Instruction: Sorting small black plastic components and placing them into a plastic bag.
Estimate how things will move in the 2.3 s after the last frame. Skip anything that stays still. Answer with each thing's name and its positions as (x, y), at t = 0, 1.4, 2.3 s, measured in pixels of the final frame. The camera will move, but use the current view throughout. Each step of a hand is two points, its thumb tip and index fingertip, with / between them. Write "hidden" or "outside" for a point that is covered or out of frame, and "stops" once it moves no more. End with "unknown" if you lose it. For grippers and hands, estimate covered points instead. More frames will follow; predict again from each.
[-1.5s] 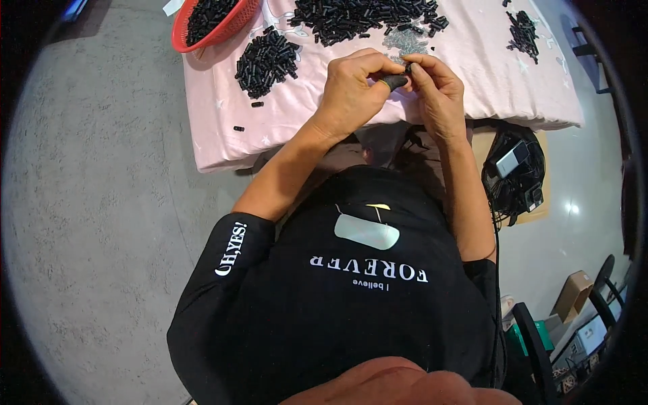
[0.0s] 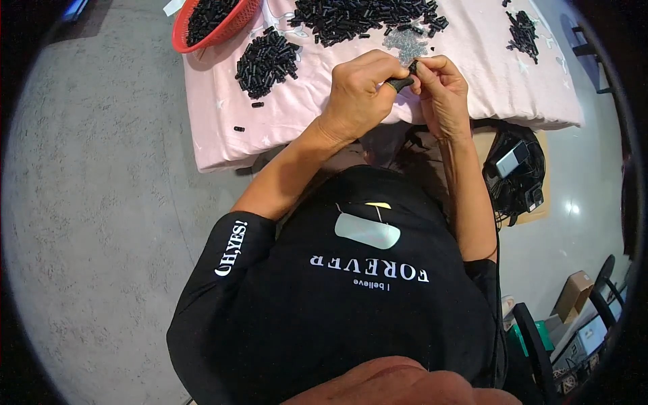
left hand: (387, 81)/(402, 71) (389, 80)/(403, 65) (371, 56)/(381, 49)
right hand: (419, 67)/(417, 61) (411, 72)/(410, 58) (439, 50)/(436, 41)

